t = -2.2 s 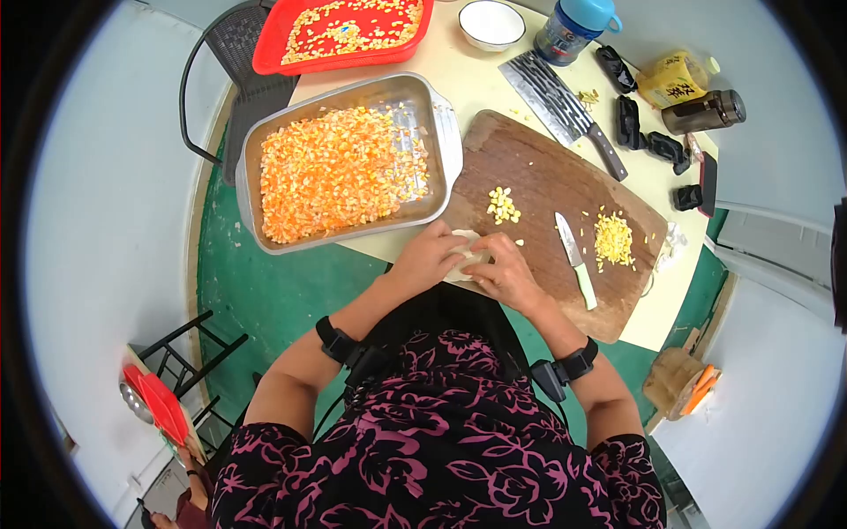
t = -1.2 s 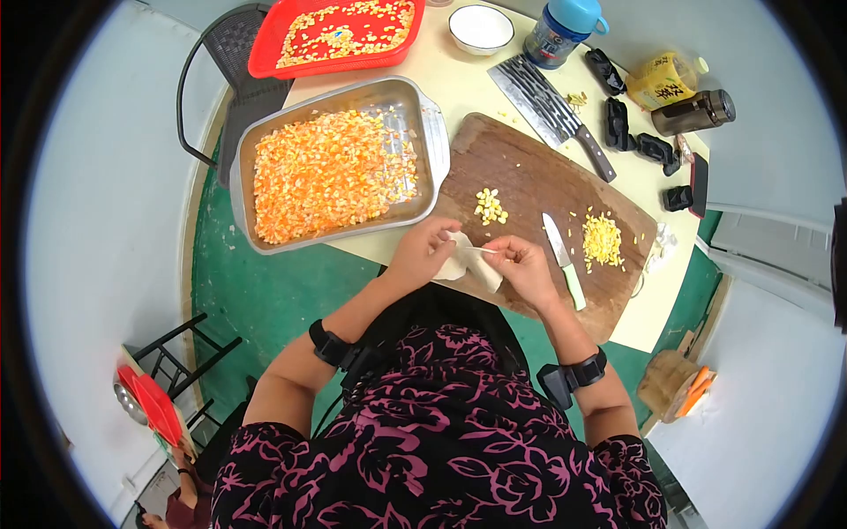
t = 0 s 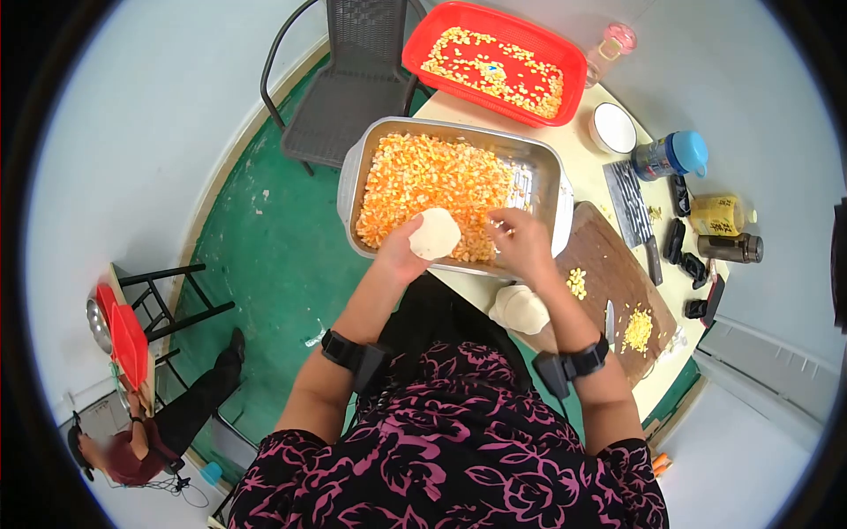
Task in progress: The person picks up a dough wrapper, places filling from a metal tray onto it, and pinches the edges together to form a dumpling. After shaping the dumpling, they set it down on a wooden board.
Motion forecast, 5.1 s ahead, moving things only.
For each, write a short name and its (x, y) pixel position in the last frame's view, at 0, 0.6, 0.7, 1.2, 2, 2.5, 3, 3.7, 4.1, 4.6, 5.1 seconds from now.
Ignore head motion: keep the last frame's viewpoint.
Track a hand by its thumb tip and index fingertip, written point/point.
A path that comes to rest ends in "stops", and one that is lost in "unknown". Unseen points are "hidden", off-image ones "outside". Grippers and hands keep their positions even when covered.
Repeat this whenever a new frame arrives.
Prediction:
round dough wrapper: (434, 234) (407, 227) (412, 224) (443, 220) (448, 226) (434, 213) (441, 219) (456, 232) (474, 235) (489, 229) (497, 244)
left hand: (419, 214)/(440, 212) (393, 206)/(412, 206) (398, 202)/(417, 201) (435, 195)/(454, 197) (441, 201)/(457, 203) (428, 194)/(440, 193) (439, 198)/(451, 197) (463, 226)/(477, 216) (480, 221)/(499, 222) (492, 221)/(513, 218) (502, 229)/(524, 233)
right hand: (489, 231)/(492, 217) (471, 225)/(474, 216) (470, 223)/(473, 217) (447, 225)/(447, 205) (461, 212)/(460, 202) (492, 218)/(487, 203) (470, 241)/(468, 221) (464, 253)/(469, 241) (487, 243)/(492, 233) (499, 250)/(505, 241) (512, 244)/(515, 235)

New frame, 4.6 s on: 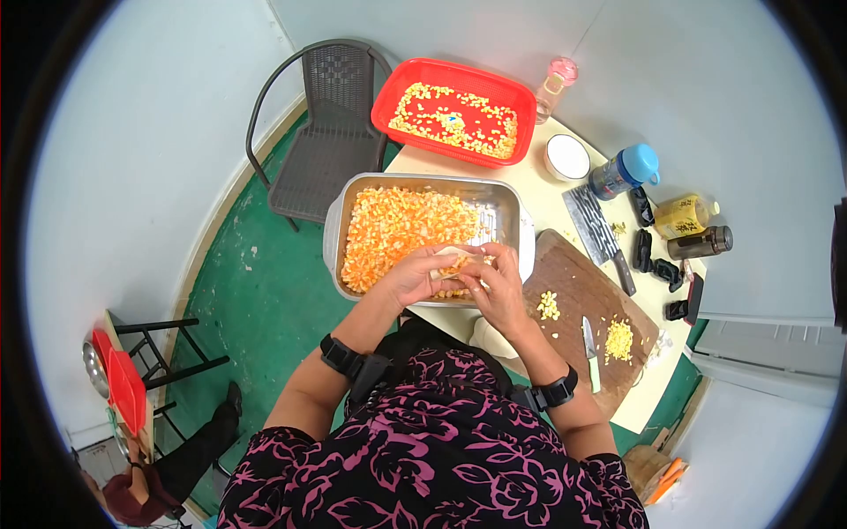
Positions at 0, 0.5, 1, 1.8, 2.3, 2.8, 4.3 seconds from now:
round dough wrapper: (453, 262) (461, 274) (473, 275) (479, 277) (476, 278) (484, 263) (497, 253)
left hand: (455, 255)/(473, 250) (464, 261)/(485, 262) (483, 287)/(497, 274) (488, 289)/(502, 263) (485, 290)/(498, 258) (489, 268)/(499, 245) (486, 225)/(507, 225)
right hand: (463, 279)/(467, 270) (475, 272)/(476, 264) (484, 273)/(486, 260) (489, 276)/(491, 266) (488, 278)/(489, 271) (503, 266)/(506, 264) (500, 284)/(516, 267)

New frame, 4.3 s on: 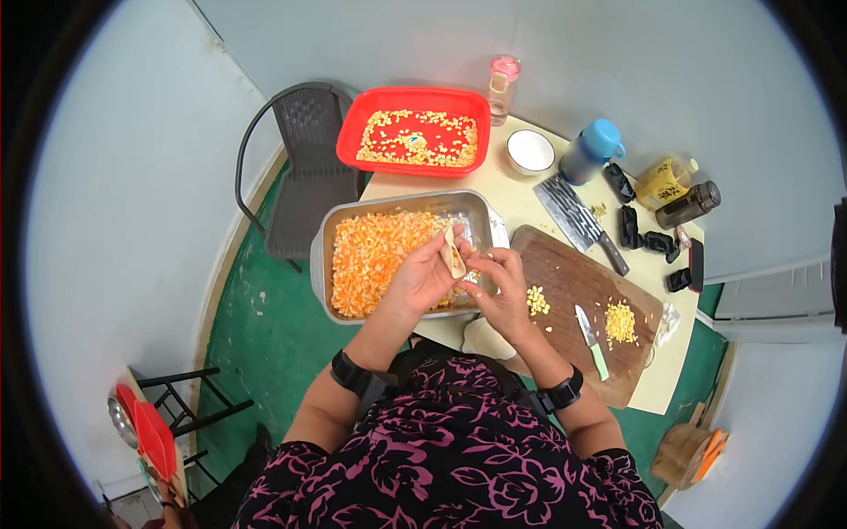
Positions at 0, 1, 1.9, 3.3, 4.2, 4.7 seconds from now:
round dough wrapper: (453, 255) (464, 261) stops
left hand: (438, 231)/(459, 227) (454, 240)/(476, 235) (468, 245)/(483, 238) (463, 251)/(476, 239) stops
right hand: (461, 285)/(471, 265) (469, 281)/(479, 264) (487, 267)/(497, 267) (483, 262)/(489, 263) (482, 273)/(490, 264) (483, 275)/(495, 264)

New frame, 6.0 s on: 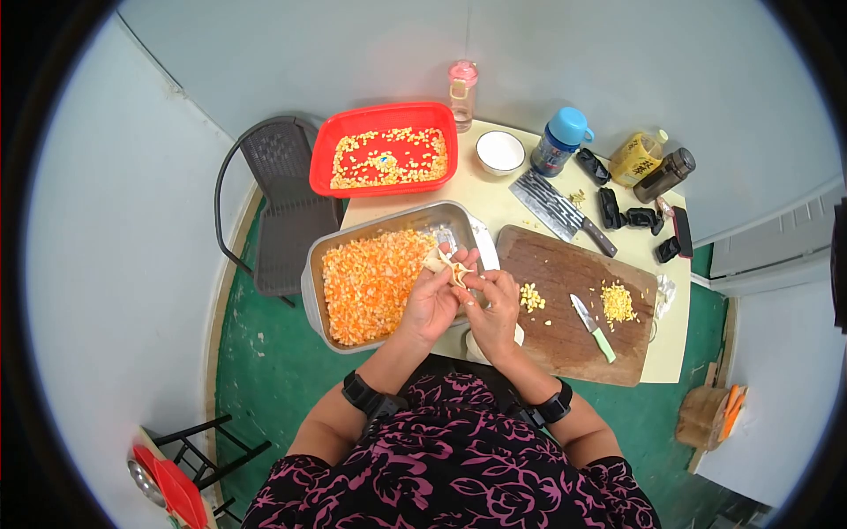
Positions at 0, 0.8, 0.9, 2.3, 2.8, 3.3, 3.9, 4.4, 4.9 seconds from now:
left hand: (449, 268)/(448, 246) (453, 273)/(452, 244) (452, 272)/(451, 244) (450, 279)/(459, 251) (454, 284)/(468, 258) (452, 287)/(470, 261) (440, 266)/(460, 249) stops

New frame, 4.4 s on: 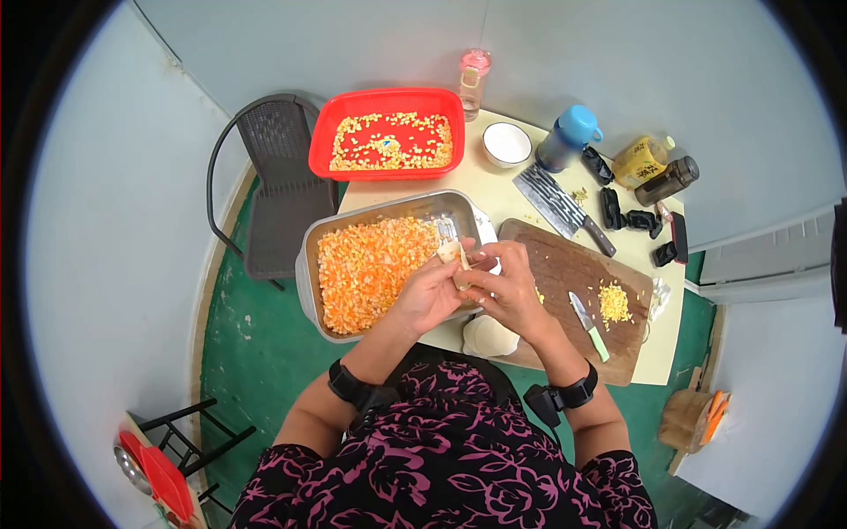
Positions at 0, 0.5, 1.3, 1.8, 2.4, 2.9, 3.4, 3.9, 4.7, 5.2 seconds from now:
round dough wrapper: (454, 259) (453, 259) (440, 257) (434, 256) (441, 268) (449, 268) stops
left hand: (453, 256)/(472, 240) (454, 257)/(472, 242) (440, 261)/(445, 227) (434, 263)/(440, 228) (454, 280)/(457, 248) (460, 282)/(467, 253) (461, 283)/(467, 254) (463, 281)/(464, 246) (465, 284)/(464, 247) (457, 282)/(459, 241)
right hand: (469, 292)/(464, 277) (467, 294)/(467, 287) (459, 280)/(469, 267) (453, 278)/(459, 268) (463, 278)/(472, 273) (464, 278)/(475, 276) (466, 275)/(476, 273) (467, 276)/(478, 270) (473, 283)/(482, 262) (490, 291)/(494, 269)

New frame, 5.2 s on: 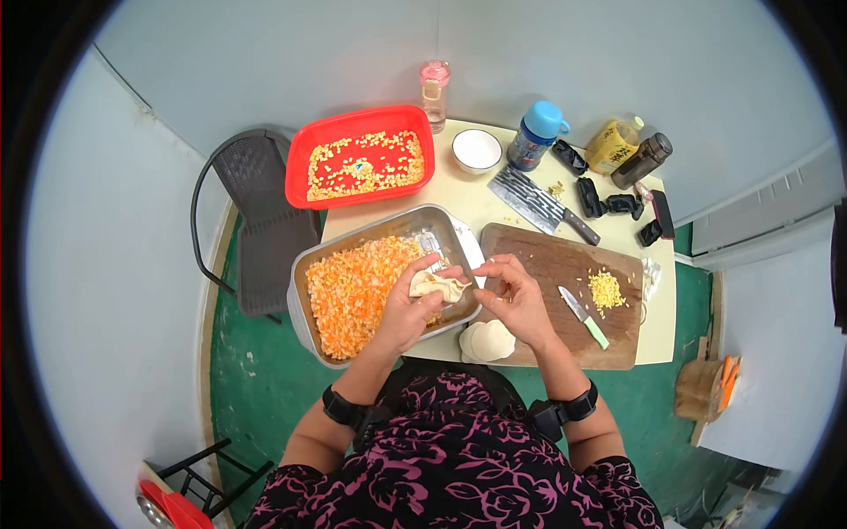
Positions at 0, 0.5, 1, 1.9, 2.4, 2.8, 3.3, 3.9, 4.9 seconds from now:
round dough wrapper: (437, 286) (446, 299) (448, 309) (437, 285) (436, 287) (440, 292) (435, 288) (439, 296) (443, 291)
left hand: (441, 295)/(438, 255) (449, 308)/(458, 267) (457, 317)/(468, 279) (447, 292)/(440, 254) (444, 292)/(442, 256) (450, 298)/(443, 254) (434, 291)/(433, 250) (444, 302)/(446, 260) (443, 294)/(448, 278)
right hand: (475, 300)/(475, 277) (474, 320)/(470, 311) (472, 330)/(470, 316) (461, 308)/(468, 294) (458, 302)/(466, 294) (467, 301)/(474, 294) (464, 304)/(464, 287) (466, 312)/(464, 299) (470, 305)/(474, 296)

